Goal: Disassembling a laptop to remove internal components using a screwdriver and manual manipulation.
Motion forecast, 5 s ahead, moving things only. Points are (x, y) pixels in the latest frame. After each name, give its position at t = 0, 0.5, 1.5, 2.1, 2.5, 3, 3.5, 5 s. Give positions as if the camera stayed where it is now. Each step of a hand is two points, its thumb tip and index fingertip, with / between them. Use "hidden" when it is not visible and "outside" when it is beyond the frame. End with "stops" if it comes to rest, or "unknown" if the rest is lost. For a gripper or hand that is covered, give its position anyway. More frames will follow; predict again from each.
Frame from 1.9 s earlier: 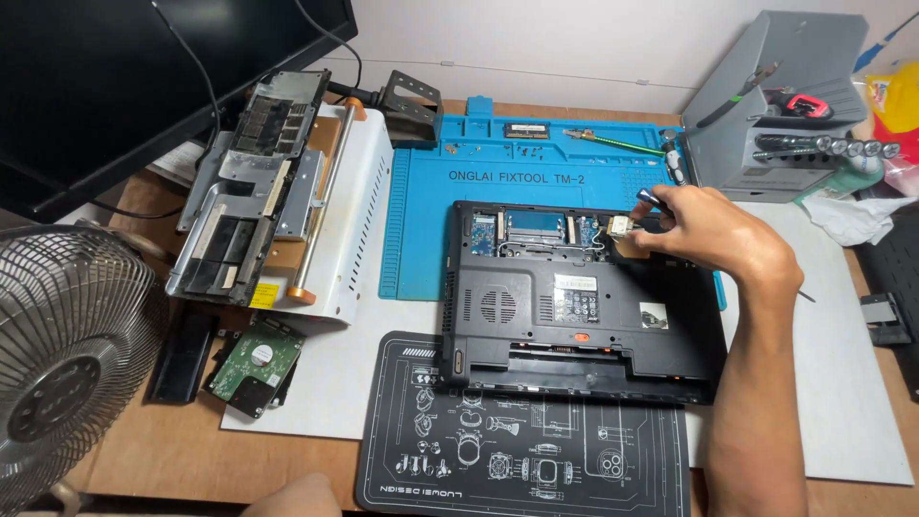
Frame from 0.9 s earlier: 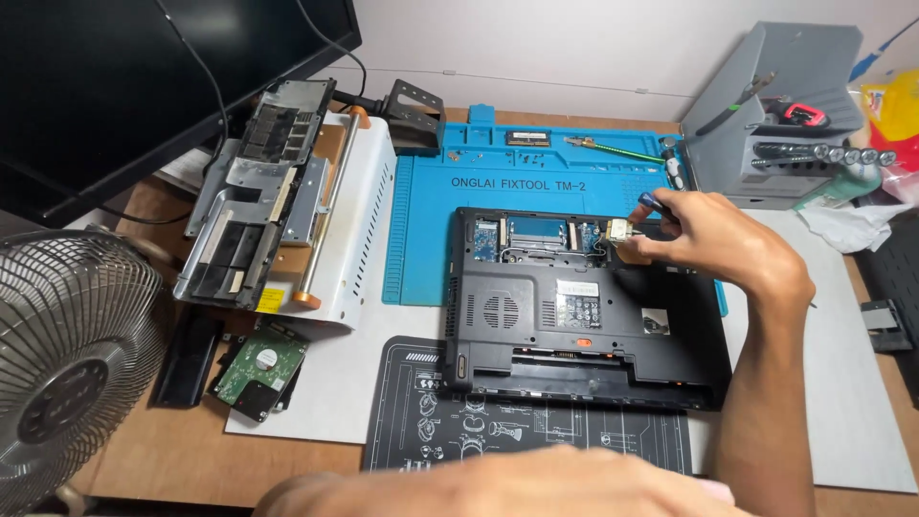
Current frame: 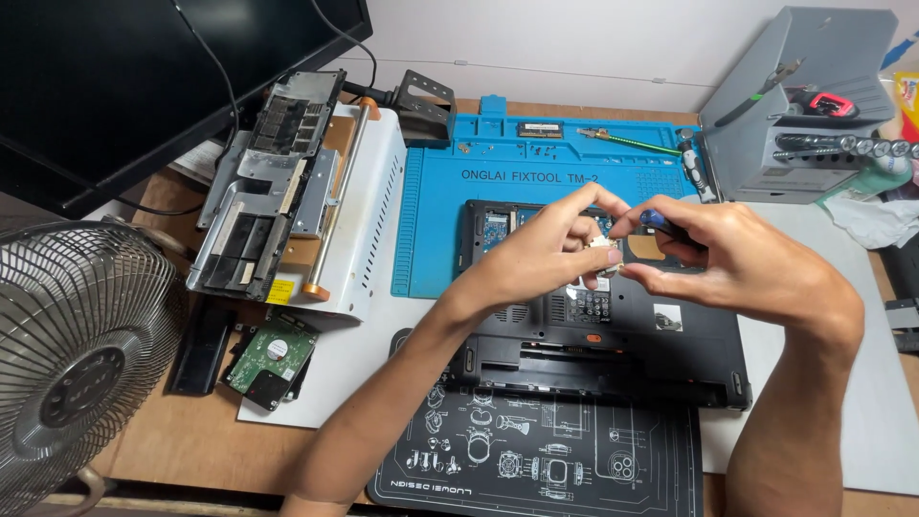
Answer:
small wireless card with white label: (605, 253) (596, 224) (602, 231) (603, 234) (609, 231) (573, 189) (551, 171) (496, 137)
black screwdriver with blue cap: (671, 231) (673, 215) (673, 214) (668, 219) (675, 216) (777, 176) (770, 176) (717, 199)
left hand: (623, 254)/(628, 226) (607, 223)/(618, 194) (600, 218)/(628, 196) (598, 221)/(632, 200) (605, 219)/(624, 202) (570, 181)/(583, 170) (539, 162)/(559, 156) (486, 135)/(504, 121)
right hand: (633, 279)/(626, 244) (621, 247)/(626, 223) (636, 228)/(643, 237) (638, 231)/(660, 250) (644, 228)/(651, 239) (725, 175)/(723, 182) (717, 176)/(716, 186) (681, 204)/(668, 204)

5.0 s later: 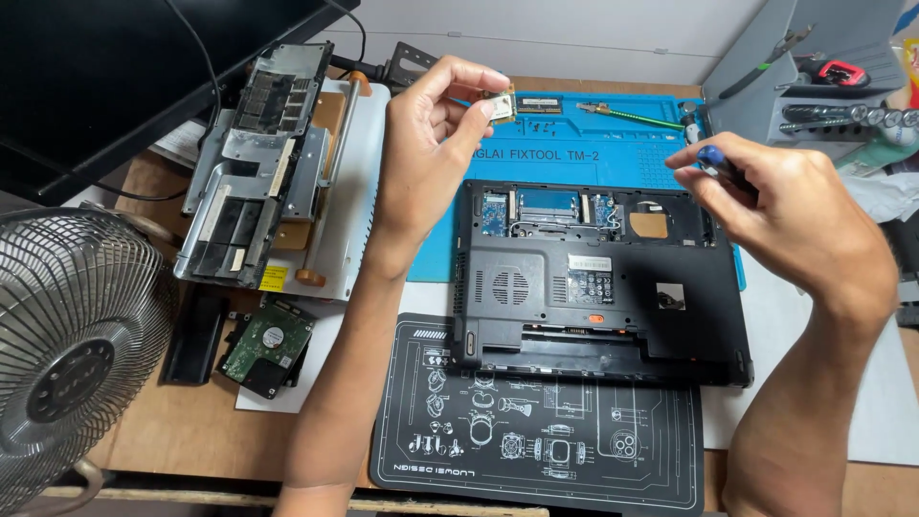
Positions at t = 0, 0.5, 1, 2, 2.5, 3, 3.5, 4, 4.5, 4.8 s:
small wireless card with white label: (498, 106) (495, 105) (502, 110) (573, 145) (725, 79) (644, 131) (587, 123) (507, 117) (518, 101) (517, 104)
black screwdriver with blue cap: (728, 171) (734, 171) (706, 157) (628, 156) (858, 100) (740, 150) (643, 137) (570, 129) (561, 101) (573, 80)
left hand: (488, 105)/(507, 89) (486, 105)/(505, 89) (495, 107)/(510, 96) (568, 144)/(581, 110) (728, 362)/(728, 414) (732, 433)/(740, 455) (722, 423)/(746, 445) (709, 431)/(736, 437) (704, 377)/(745, 410) (643, 267)/(675, 275)
right hand: (690, 177)/(676, 177) (694, 176)/(684, 175) (661, 158)/(655, 155) (571, 172)/(577, 132) (730, 83)/(745, 62) (641, 133)/(652, 126) (580, 132)/(583, 125) (493, 131)/(509, 115) (529, 105)/(524, 91) (530, 108)/(537, 97)

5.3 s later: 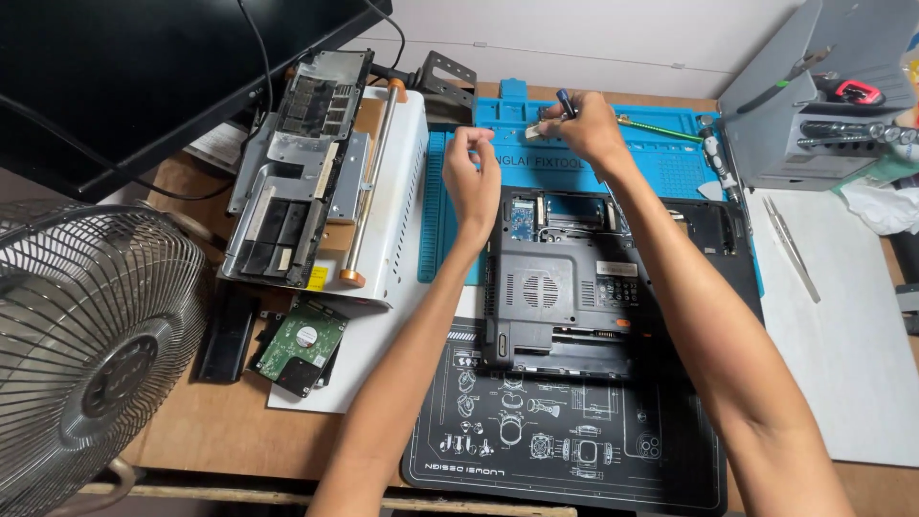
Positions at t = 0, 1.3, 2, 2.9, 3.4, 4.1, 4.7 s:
small wireless card with white label: (536, 131) (515, 132) stops
black screwdriver with blue cap: (569, 106) (546, 104) (547, 104) (551, 103) (652, 113) (753, 141) (734, 144)
left hand: (482, 140)/(495, 138) (483, 144)/(490, 146) (484, 146)/(490, 147) (483, 145)/(489, 146) (487, 150)/(494, 153) (499, 159)/(506, 160) (511, 160)/(518, 168)
right hand: (539, 129)/(546, 118) (522, 129)/(527, 129) (523, 129)/(527, 129) (527, 128)/(528, 129) (649, 71)/(623, 68) (771, 109)/(750, 114) (742, 124)/(738, 121)

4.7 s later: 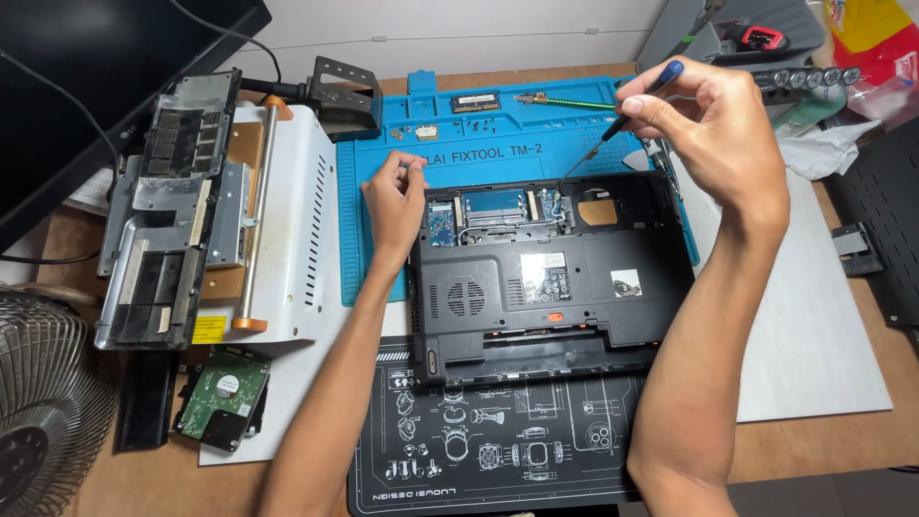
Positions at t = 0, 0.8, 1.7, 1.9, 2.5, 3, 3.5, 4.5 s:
black screwdriver with blue cap: (622, 121) (595, 130) (593, 133) (595, 133) (591, 131) (589, 132) (582, 135) (582, 131)
right hand: (624, 98)/(622, 96) (582, 112)/(600, 112) (589, 113)/(638, 102) (592, 113)/(642, 104) (588, 113)/(635, 97) (584, 115)/(631, 101) (574, 122)/(619, 108) (573, 115)/(615, 106)

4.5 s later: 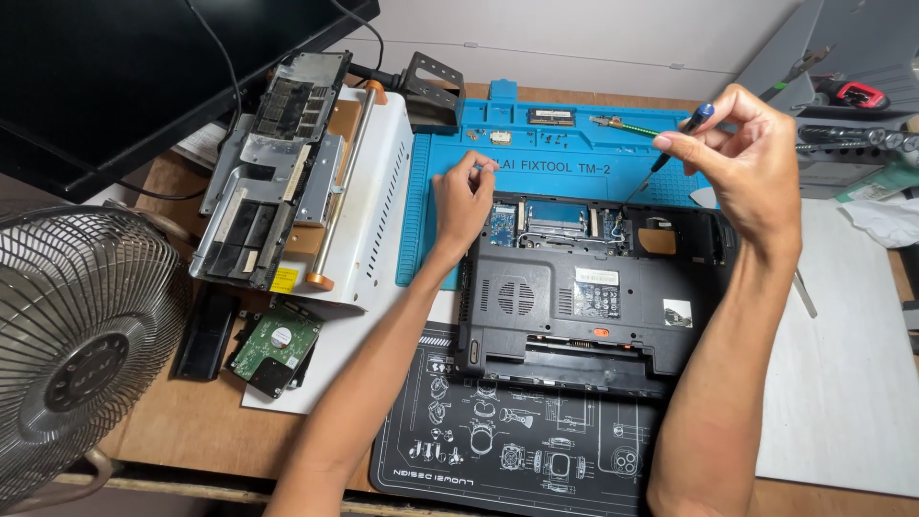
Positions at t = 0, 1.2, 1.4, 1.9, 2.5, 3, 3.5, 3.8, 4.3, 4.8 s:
black screwdriver with blue cap: (665, 157) (672, 151) (680, 143) (682, 150) (683, 149) (679, 151) (682, 145) (680, 143) (677, 146) (669, 146)
left hand: (488, 167)/(496, 177) (491, 166)/(498, 177) (490, 166)/(497, 178) (491, 166)/(498, 177) (492, 166)/(499, 178) (492, 167)/(499, 176) (489, 163)/(498, 168) (488, 163)/(498, 167) (494, 167)/(503, 172) (517, 178)/(524, 175)
right hand: (659, 140)/(703, 137) (677, 127)/(692, 103) (689, 126)/(700, 112) (684, 125)/(706, 115) (701, 115)/(714, 103) (687, 123)/(698, 102) (690, 121)/(700, 106) (692, 121)/(699, 104) (681, 125)/(693, 107) (673, 124)/(693, 101)

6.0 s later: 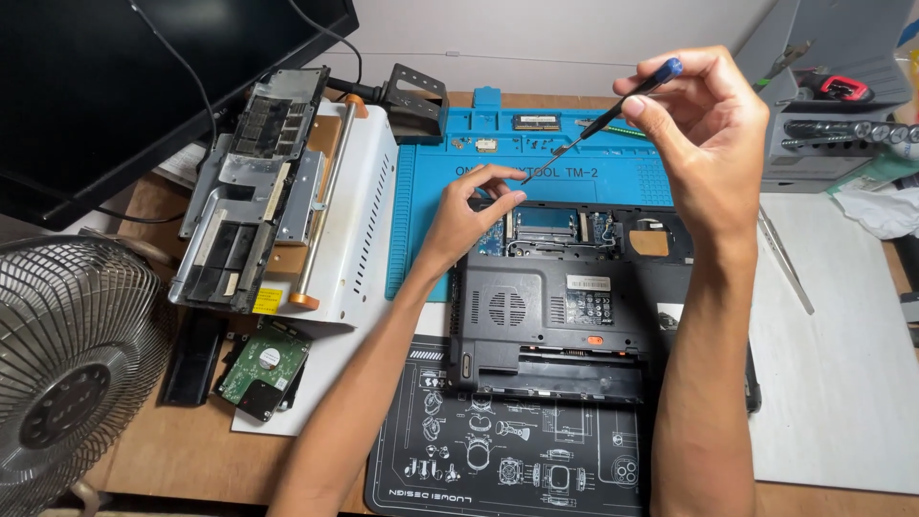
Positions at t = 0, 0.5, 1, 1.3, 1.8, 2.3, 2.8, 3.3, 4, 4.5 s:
black screwdriver with blue cap: (599, 124) (574, 128) (710, 138) (737, 252) (688, 281) (682, 273) (679, 281) (684, 277) (658, 256) (634, 159)
left hand: (521, 196)/(526, 180) (516, 190)/(523, 189) (515, 181)/(522, 175) (509, 176)/(519, 180) (502, 175)/(514, 180) (504, 176)/(512, 191) stops
right hand: (622, 98)/(650, 74) (586, 109)/(613, 83) (780, 85)/(866, 84) (783, 230)/(855, 220) (688, 268)/(762, 259) (704, 260)/(757, 253) (695, 266)/(759, 266) (712, 262)/(769, 260) (669, 241)/(728, 194) (636, 131)/(665, 109)

